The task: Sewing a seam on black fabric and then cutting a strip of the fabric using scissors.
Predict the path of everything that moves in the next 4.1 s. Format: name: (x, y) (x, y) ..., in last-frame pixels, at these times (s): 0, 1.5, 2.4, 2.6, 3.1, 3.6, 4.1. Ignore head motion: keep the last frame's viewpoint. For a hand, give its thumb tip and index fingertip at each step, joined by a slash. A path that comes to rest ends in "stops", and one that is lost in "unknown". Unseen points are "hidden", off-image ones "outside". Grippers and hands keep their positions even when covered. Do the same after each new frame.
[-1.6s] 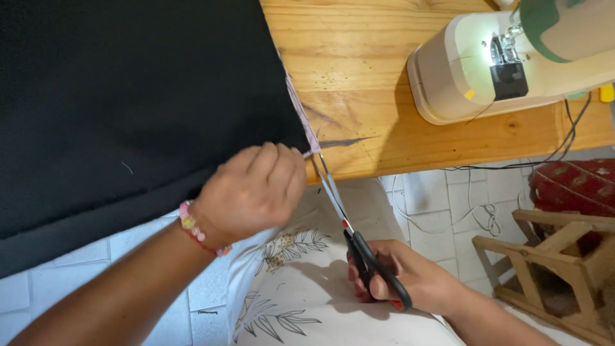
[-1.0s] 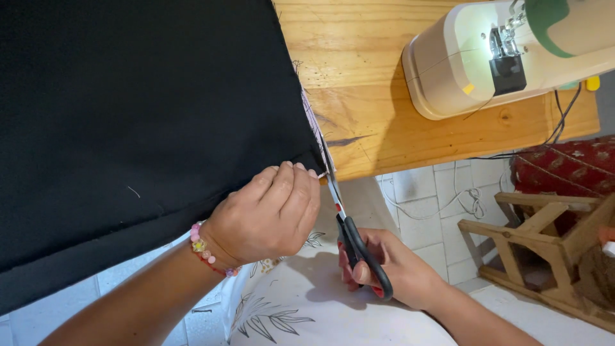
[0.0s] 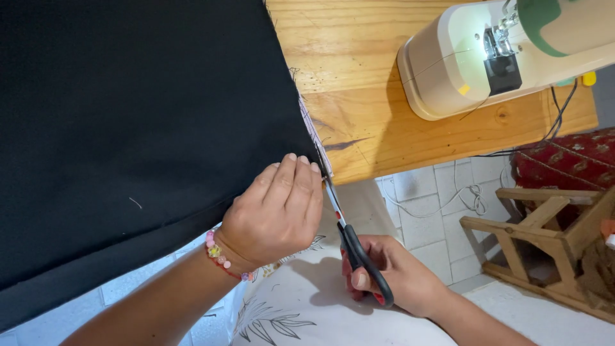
scissors with black and red handles: (341, 223) (342, 218) (341, 215) (342, 216) (344, 213) (348, 210) (352, 207)
large black fabric panel: (144, 127) (160, 120) (162, 124) (161, 123) (168, 124) (175, 127) (179, 128)
left hand: (316, 176)/(315, 169) (329, 183)/(327, 173) (336, 198)/(335, 185) (336, 199)/(334, 185) (340, 214)/(341, 196) (348, 232)/(349, 206) (351, 240)/(350, 210)
right hand: (351, 276)/(351, 275) (349, 269)/(347, 272) (345, 263)/(352, 272) (345, 264)/(351, 272) (344, 258)/(350, 268) (349, 254)/(348, 265) (347, 249)/(341, 263)

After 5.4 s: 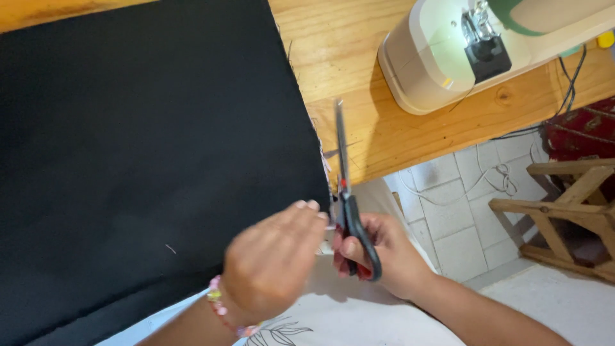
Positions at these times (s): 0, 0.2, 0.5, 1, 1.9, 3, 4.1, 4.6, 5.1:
scissors with black and red handles: (345, 195) (347, 129) (330, 55) (337, 28) stops
large black fabric panel: (159, 163) (86, 159) (36, 178) (17, 200) outside (37, 20) (42, 74) outside outside
left hand: (308, 237)/(319, 213) (195, 157)/(196, 159) (178, 166)/(199, 160) (142, 185)/(173, 181) (153, 202)/(109, 191) outside outside unknown
right hand: (341, 244)/(338, 247) (358, 184)/(373, 194) (341, 96)/(370, 86) (251, 109)/(249, 103) (162, 70)/(230, 86) outside outside (92, 264)/(34, 290) outside

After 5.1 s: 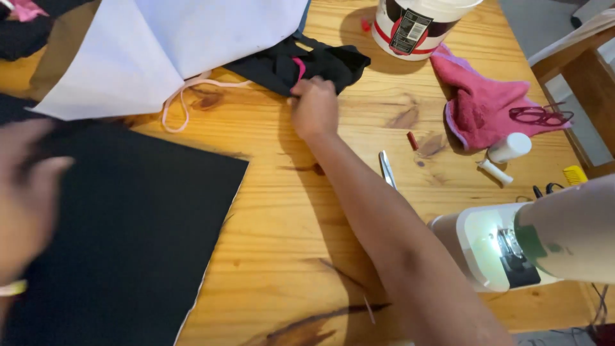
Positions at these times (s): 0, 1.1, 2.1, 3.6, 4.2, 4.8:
short black fabric scrap: (293, 75) (325, 123) (205, 77) stops
crumpled black fabric scrap: (341, 63) (341, 63) (369, 48) (354, 58) stops
large white sheet: (163, 48) (163, 48) (162, 31) (255, 30) (262, 34) (303, 115)
brown fabric piece: (62, 48) (62, 48) (62, 48) (62, 48) (166, 20) (240, 18)
left hand: (64, 156)/(46, 124) (286, 161)/(259, 167) (215, 62)/(219, 60) (288, 113)/(284, 73) (170, 14)/(181, 5) (279, 106)/(276, 105)
right hand: (294, 98)/(291, 92) (395, 50)/(388, 62) (419, 18)/(413, 15) (290, 56)/(289, 60) (279, 71)/(279, 62) (320, 53)/(305, 43)

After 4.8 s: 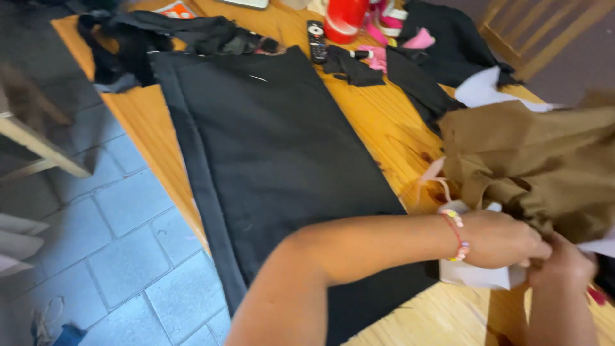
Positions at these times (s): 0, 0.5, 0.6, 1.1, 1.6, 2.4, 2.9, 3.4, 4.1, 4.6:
large white sheet: (500, 264) (572, 191) outside outside (457, 138) (454, 137) (592, 149) stops
brown fabric piece: (533, 163) (584, 149) outside (597, 161) (437, 95) (451, 97) stops
long black fabric strip: (154, 38) (154, 38) (154, 38) (154, 38) (154, 38) (188, 7) (412, 127) (467, 152) (455, 241) (432, 240)
left hand: (528, 264)/(524, 259) (416, 175)/(416, 169) (403, 171)/(402, 164) (406, 180)/(412, 169) (358, 123)/(356, 129) outside (409, 92)/(409, 85) (380, 76)/(374, 95) (346, 197)/(372, 170) (380, 198)/(377, 189)
right hand: (575, 235)/(557, 212) (593, 200)/(605, 198) outside (612, 199)/outside (423, 120)/(490, 118) (371, 152)/(407, 137) (447, 167)/(443, 148) (551, 191)/(542, 174) (593, 241)/outside (530, 206)/(512, 175)

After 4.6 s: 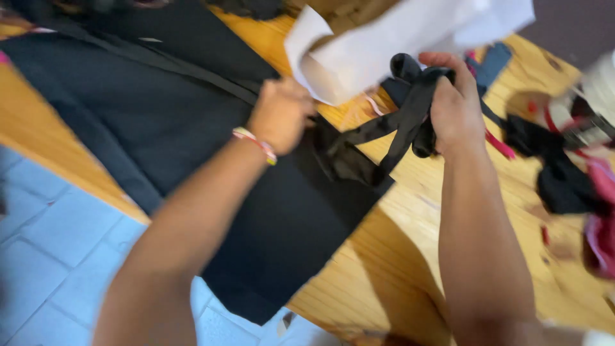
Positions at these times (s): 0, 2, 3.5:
scissors with black and red handles: (504, 278) (504, 278) outside
long black fabric strip: (370, 144) (500, 267) (437, 283)
right hand: (441, 85)/(422, 61) outside/(487, 328) outside

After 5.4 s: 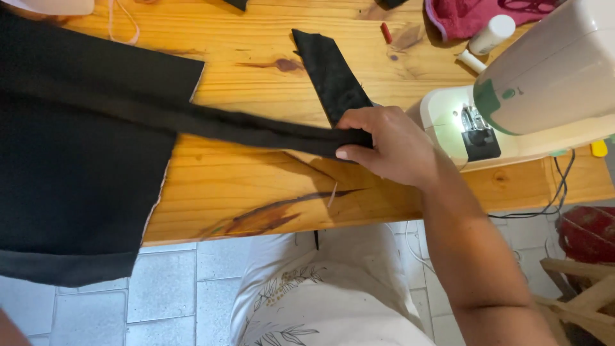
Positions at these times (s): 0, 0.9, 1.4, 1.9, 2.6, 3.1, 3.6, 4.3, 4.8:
long black fabric strip: (250, 130) (219, 164) (213, 167) (205, 185) (212, 194) (213, 190) (209, 191) (218, 199) (215, 197)
right hand: (339, 151)/(343, 136) (360, 159)/(344, 147) (349, 156)/(349, 152) (350, 163)/(356, 154) (374, 174)/(359, 149) (357, 184)/(373, 163) (360, 185)/(357, 171) (372, 178)/(352, 187) (359, 192)/(358, 197)

